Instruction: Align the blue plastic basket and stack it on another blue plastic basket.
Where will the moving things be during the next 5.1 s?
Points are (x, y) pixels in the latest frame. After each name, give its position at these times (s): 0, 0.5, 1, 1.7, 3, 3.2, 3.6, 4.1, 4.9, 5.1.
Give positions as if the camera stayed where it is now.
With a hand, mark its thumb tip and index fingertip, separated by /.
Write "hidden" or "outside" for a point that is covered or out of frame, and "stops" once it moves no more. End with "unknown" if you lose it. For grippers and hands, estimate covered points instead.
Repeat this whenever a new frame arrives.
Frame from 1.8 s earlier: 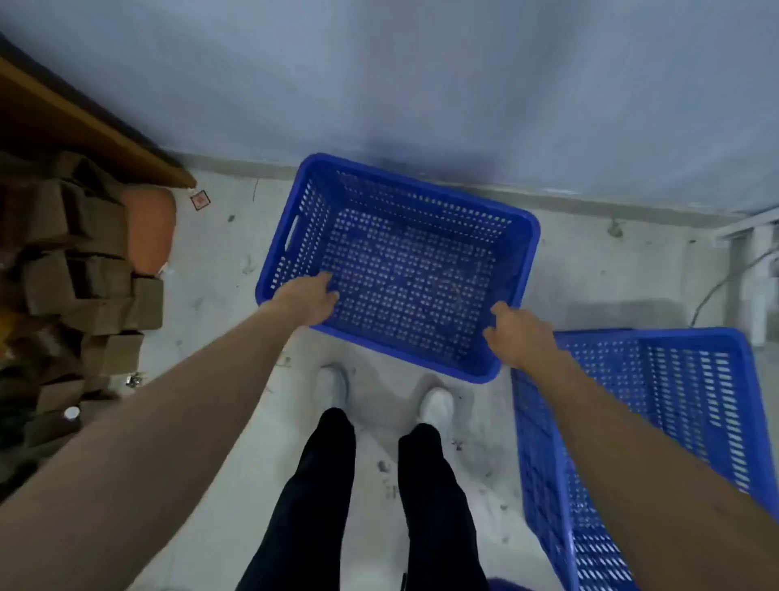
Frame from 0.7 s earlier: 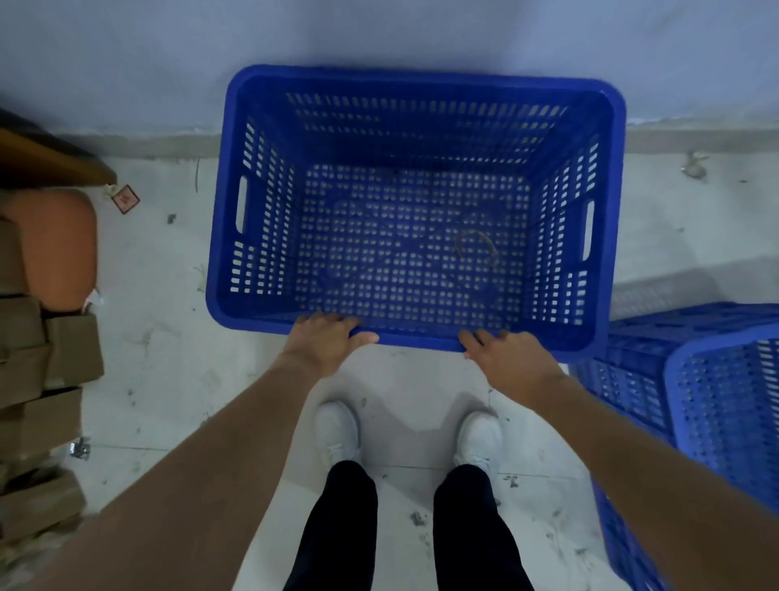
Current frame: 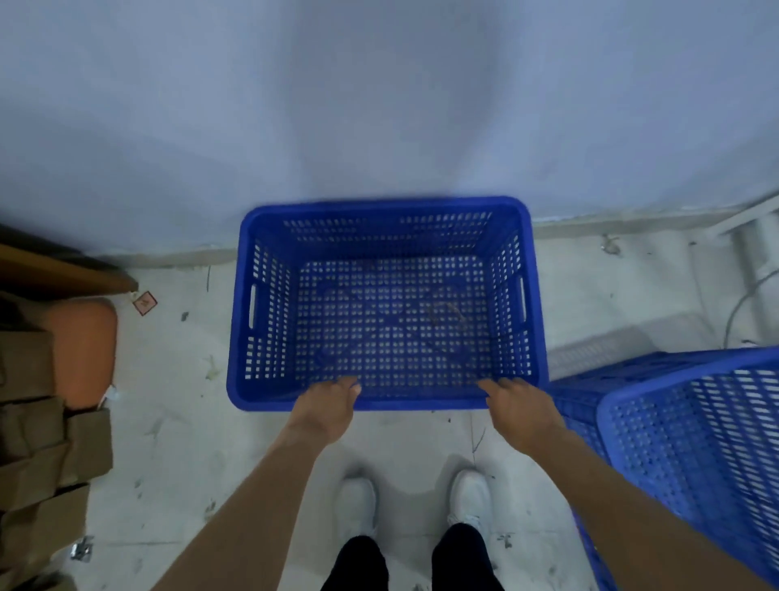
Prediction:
blue plastic basket: (688, 463) (688, 463) (688, 463) (631, 479) (629, 483) (669, 498) (775, 473) (613, 308) (440, 300) (428, 302)
left hand: (352, 383)/(350, 385) (558, 464)/(535, 457) outside outside (687, 578)/(685, 573) outside outside unknown
right hand: (494, 397)/(481, 381) (768, 536)/(747, 491) outside outside outside outside unknown

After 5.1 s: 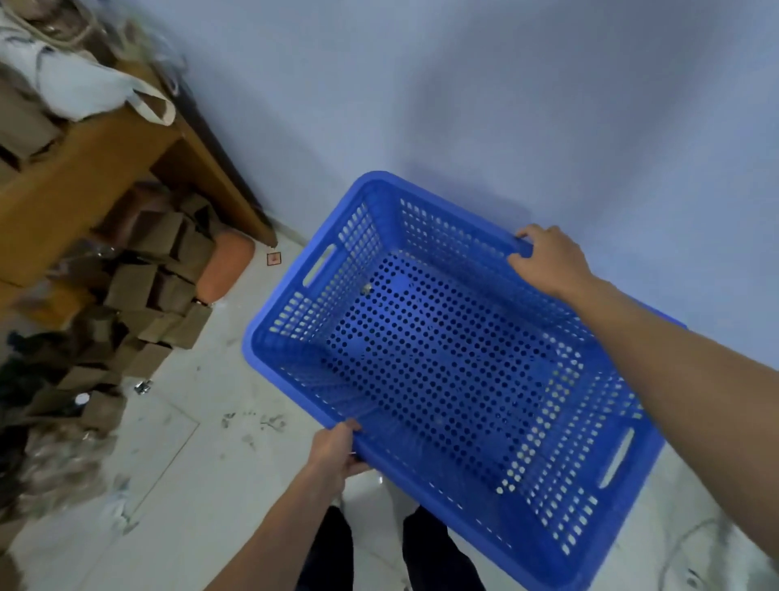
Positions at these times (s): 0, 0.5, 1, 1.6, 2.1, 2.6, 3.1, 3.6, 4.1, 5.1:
blue plastic basket: (456, 378) (440, 361) (444, 352) (443, 331) (443, 326) (444, 330) (447, 331) (447, 332) (454, 331) (445, 333)
left hand: (360, 429)/(357, 429) (366, 403)/(365, 403) (364, 374)/(358, 409) (334, 390)/(337, 374) (301, 380)/(325, 353) (285, 357)/(286, 322) (301, 361)/(300, 345) (290, 371)/(299, 368) (288, 366)/(303, 362) (292, 364)/(307, 358)
right hand: (510, 256)/(520, 238) (488, 253)/(499, 235) (488, 276)/(504, 244) (441, 417)/(462, 431) (484, 510)/(504, 490) (533, 509)/(566, 505) (472, 480)/(500, 468) (481, 501)/(477, 477) (484, 495)/(480, 474) (476, 494)/(472, 471)

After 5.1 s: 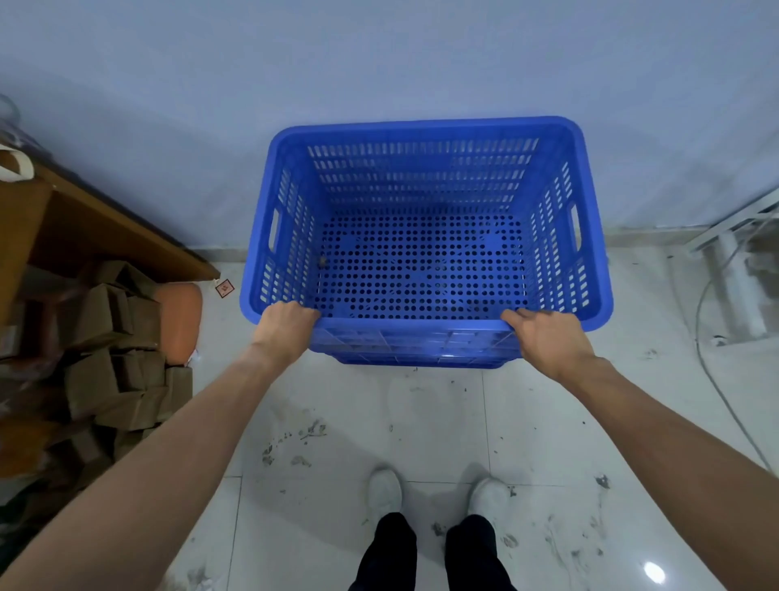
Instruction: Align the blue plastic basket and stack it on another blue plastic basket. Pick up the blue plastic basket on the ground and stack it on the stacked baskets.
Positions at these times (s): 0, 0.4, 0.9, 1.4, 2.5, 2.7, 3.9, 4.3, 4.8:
blue plastic basket: (424, 234) (421, 229) (414, 227) (459, 283) stops
left hand: (299, 324)/(311, 315) (303, 325)/(316, 312) (324, 342)/(325, 315) (475, 321)/(467, 276) unknown
right hand: (529, 335)/(515, 320) (531, 320)/(523, 311) (519, 322)/(527, 308) (667, 316)/(656, 328) unknown

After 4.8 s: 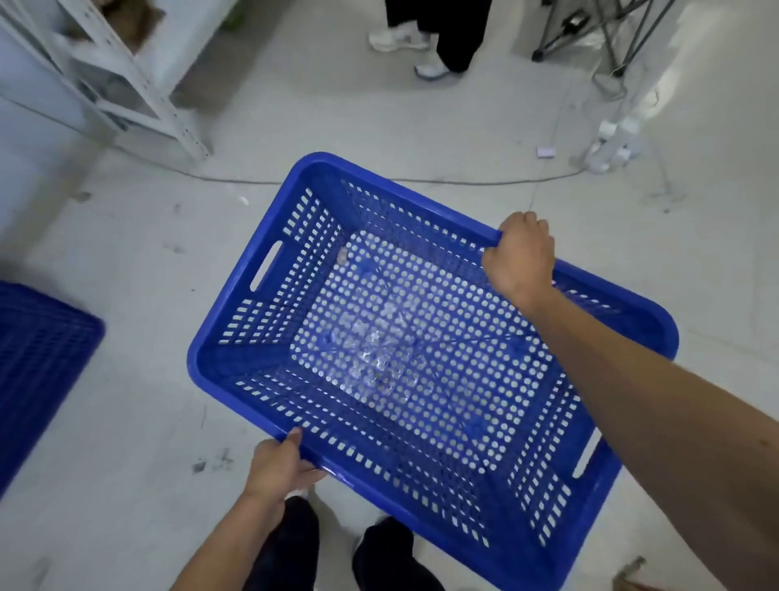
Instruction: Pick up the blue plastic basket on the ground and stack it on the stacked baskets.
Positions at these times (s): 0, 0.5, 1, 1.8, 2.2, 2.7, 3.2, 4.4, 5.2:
blue plastic basket: (428, 366) (132, 327) outside hidden outside outside outside outside outside
left hand: (297, 433)/(309, 438) outside outside unknown
right hand: (504, 248)/(506, 236) (157, 46)/(156, 38) unknown

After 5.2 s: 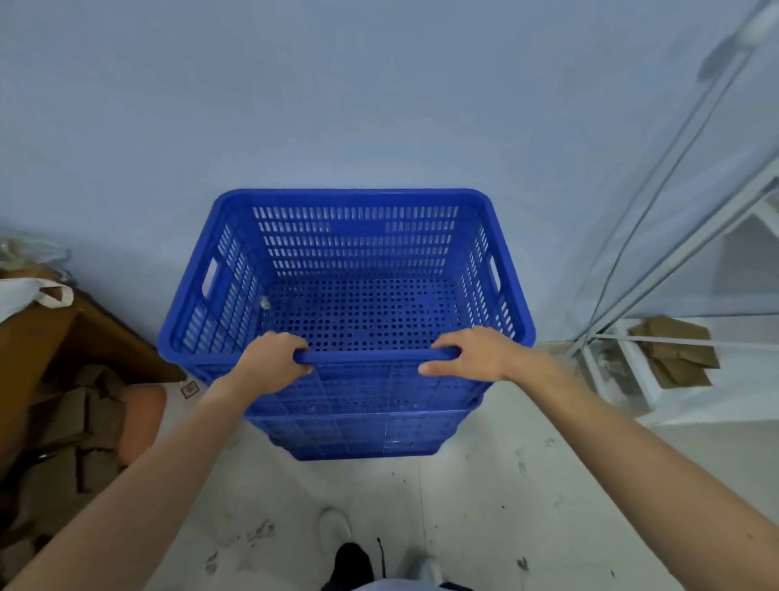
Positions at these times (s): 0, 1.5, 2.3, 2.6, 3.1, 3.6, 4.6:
blue plastic basket: (351, 292) (354, 292) (364, 289) (364, 291) (358, 286) (357, 287) (356, 307)
left hand: (309, 365)/(304, 365) (253, 341)/(163, 330) (190, 298)/(178, 305) (192, 277)/(187, 288) (195, 279)/(189, 290) (206, 311)/(175, 301) (287, 388)/(267, 348)
right hand: (421, 367)/(429, 351) (473, 333)/(521, 307) (501, 273)/(511, 260) (497, 255)/(504, 242) (496, 254)/(503, 242) (498, 293)/(512, 269) (415, 361)/(426, 342)

